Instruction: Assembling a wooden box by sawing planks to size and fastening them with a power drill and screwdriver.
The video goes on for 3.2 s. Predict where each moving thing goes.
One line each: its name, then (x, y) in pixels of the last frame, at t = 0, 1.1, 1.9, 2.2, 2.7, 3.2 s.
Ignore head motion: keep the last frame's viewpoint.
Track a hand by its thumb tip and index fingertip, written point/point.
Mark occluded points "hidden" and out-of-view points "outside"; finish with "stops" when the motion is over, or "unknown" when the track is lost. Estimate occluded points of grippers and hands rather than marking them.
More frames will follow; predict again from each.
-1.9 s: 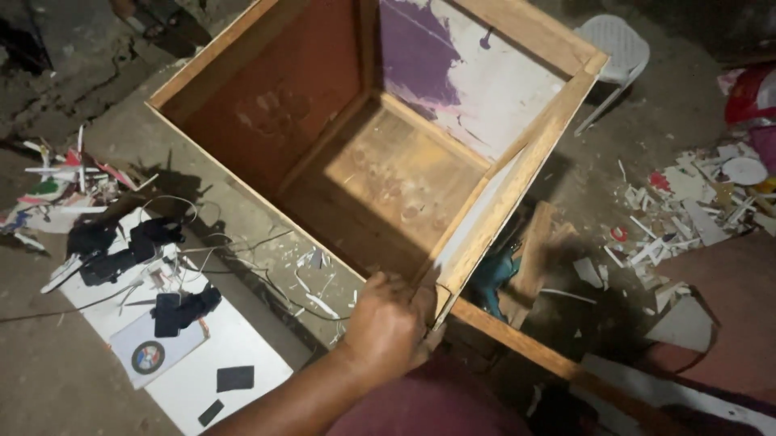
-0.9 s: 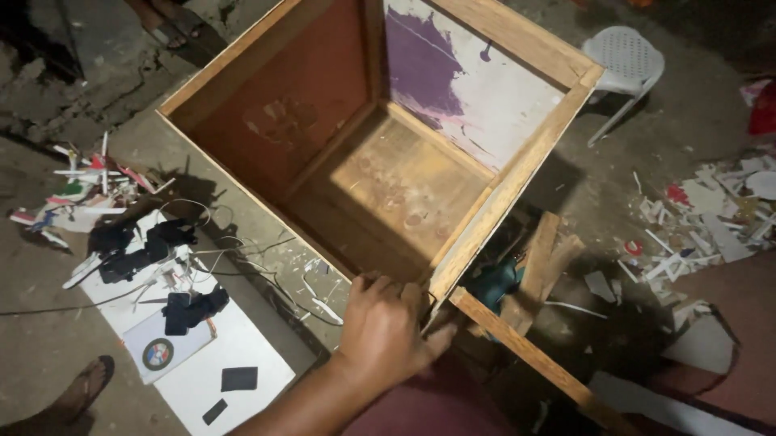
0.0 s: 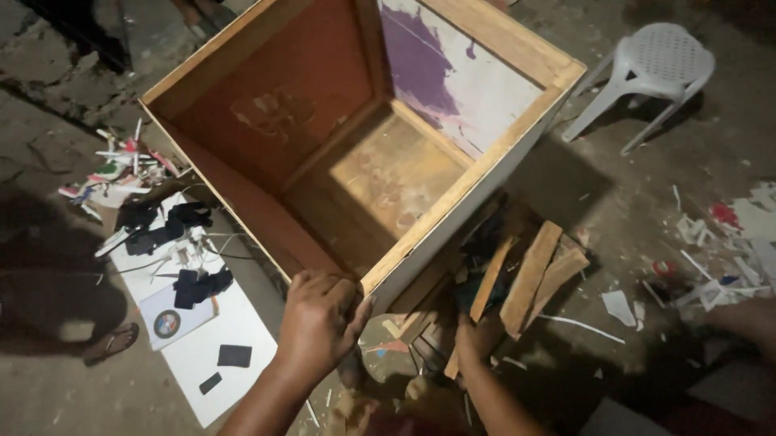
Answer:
narrow wooden plank: (481, 300) (503, 281) stops
wide wooden plank: (530, 279) (527, 276) (578, 85) (446, 70) (461, 110) (461, 110)
teal power drill: (475, 272) (475, 272) (475, 272) (475, 272) (475, 272) (491, 288)
left hand: (368, 296)/(349, 307) (375, 300)/(350, 309) (365, 296)/(342, 311) (361, 295)/(339, 306) (366, 293)/(344, 302) (358, 333)/(334, 316)
right hand: (464, 307)/(486, 311) (498, 322)/(509, 327) (533, 258)/(575, 227) (492, 176)/(524, 139) (468, 319)/(483, 306) (471, 317)/(508, 291)

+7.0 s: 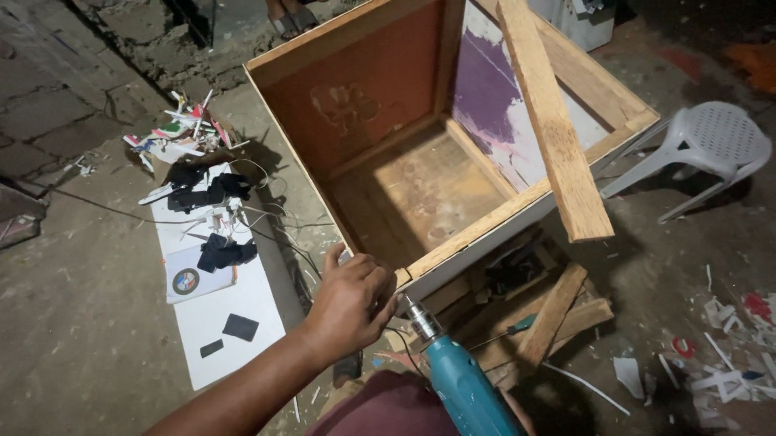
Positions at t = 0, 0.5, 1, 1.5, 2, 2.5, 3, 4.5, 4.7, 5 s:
narrow wooden plank: (552, 316) (552, 316) (552, 316) (552, 316) (552, 316) (552, 316) (573, 312) (562, 320) stops
teal power drill: hidden hidden (584, 386) (551, 311) (540, 306) (524, 323) stops
left hand: (397, 297)/(382, 297) (397, 302)/(384, 303) (396, 301)/(384, 295) (397, 297)/(386, 288) (398, 295)/(384, 288) (401, 296)/(389, 282) (395, 303)/(393, 276) (398, 287)/(377, 289) stops

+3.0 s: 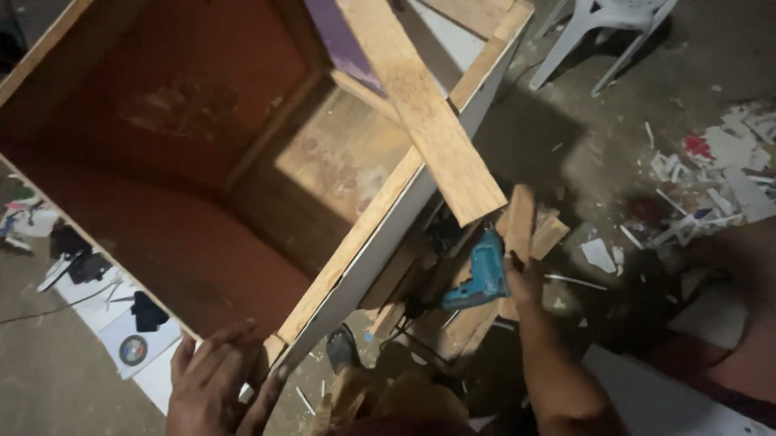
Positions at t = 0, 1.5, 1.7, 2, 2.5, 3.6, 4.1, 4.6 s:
small metal screw: hidden hidden hidden hidden hidden (299, 364) (307, 359) (287, 388)
left hand: (280, 372)/(268, 341) (267, 364)/(246, 373) (269, 368)/(248, 371) (267, 372)/(248, 376) (269, 392)/(245, 404) (269, 392)/(247, 398) (271, 388)/(251, 397) (278, 385)/(254, 390)
right hand: (509, 250)/(515, 263) (461, 223)/(468, 213) (461, 236)/(464, 233) (461, 234)/(459, 230) (362, 368)/(357, 362) (318, 371)/(315, 362) (318, 355)/(321, 344) (299, 385)/(295, 370)

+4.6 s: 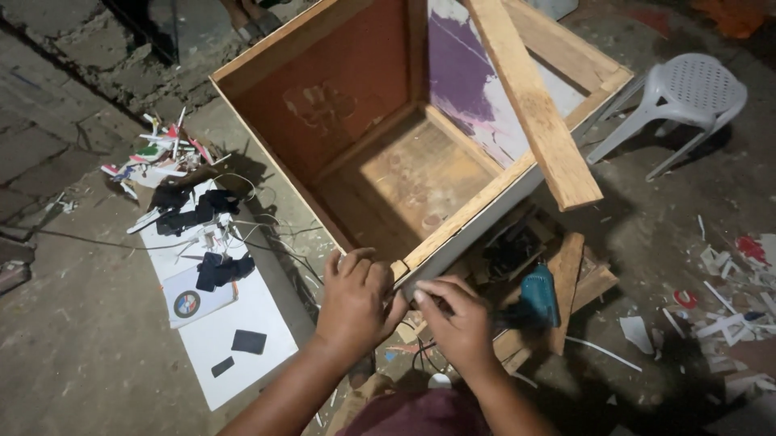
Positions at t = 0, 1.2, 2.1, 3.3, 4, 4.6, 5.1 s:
left hand: (402, 291)/(384, 290) (388, 312)/(383, 289) (408, 273)/(387, 288) (410, 276)/(385, 284) stops
right hand: (420, 294)/(418, 283) (407, 290)/(410, 286) (418, 299)/(420, 306) (419, 296)/(425, 308) (420, 289)/(422, 301) (419, 293)/(413, 304) (421, 294)/(415, 303)

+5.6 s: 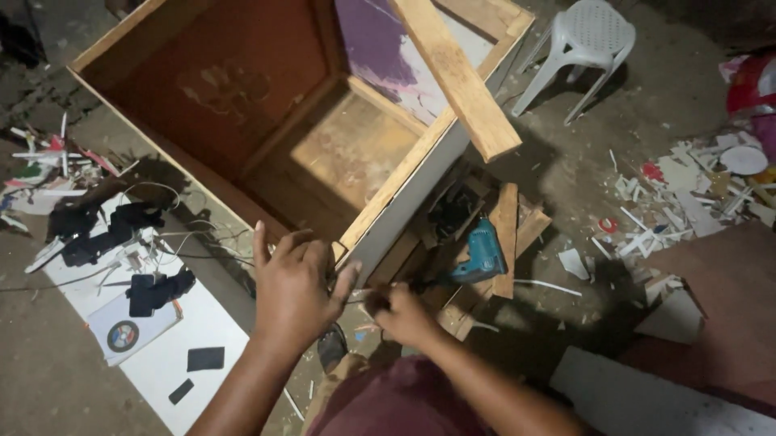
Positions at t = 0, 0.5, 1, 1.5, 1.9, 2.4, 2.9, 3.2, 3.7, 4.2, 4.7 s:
green-handled screwdriver: hidden hidden hidden (466, 323) (457, 326) (449, 327) (437, 328) (436, 326) (442, 318) stops
left hand: (356, 266)/(326, 274) (355, 263)/(329, 271) (352, 264)/(328, 268) (351, 263)/(334, 259) (437, 347)/(447, 343) (380, 301)/(355, 231) (342, 275)/(325, 256) (343, 276)/(325, 255) (340, 274)/(325, 252) (349, 278)/(322, 255) (349, 278)/(322, 261)
right hand: (379, 313)/(383, 313) (469, 289)/(471, 294) (463, 287)/(466, 296) (495, 343)/(498, 351) (470, 317)/(474, 314) (458, 360)/(454, 341) (458, 360)/(451, 328) (455, 359)/(450, 326) (466, 360)/(452, 331) (462, 348)/(456, 317) (469, 347)/(456, 320)

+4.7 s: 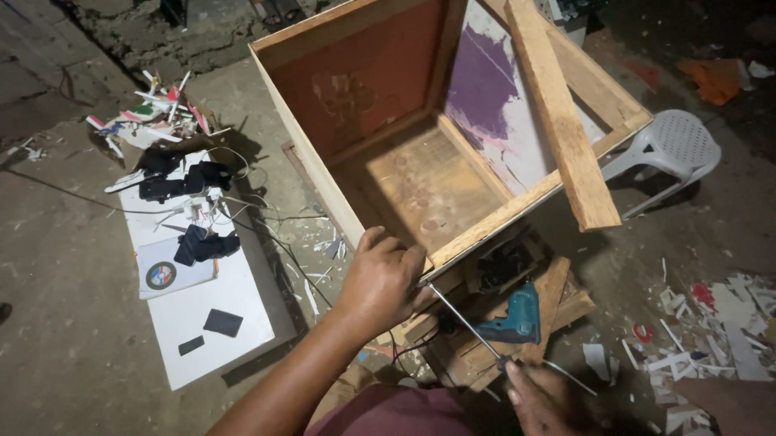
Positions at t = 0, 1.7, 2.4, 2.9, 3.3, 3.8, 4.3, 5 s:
left hand: (430, 294)/(415, 270) (454, 275)/(401, 285) (440, 265)/(425, 270) stops
right hand: (515, 397)/(513, 367) (518, 418)/(538, 390) (517, 419)/(529, 390) (520, 371)/(535, 351) (546, 385)/(523, 400) (507, 397)/(510, 370) (492, 400)/(502, 371) (499, 397)/(508, 368)

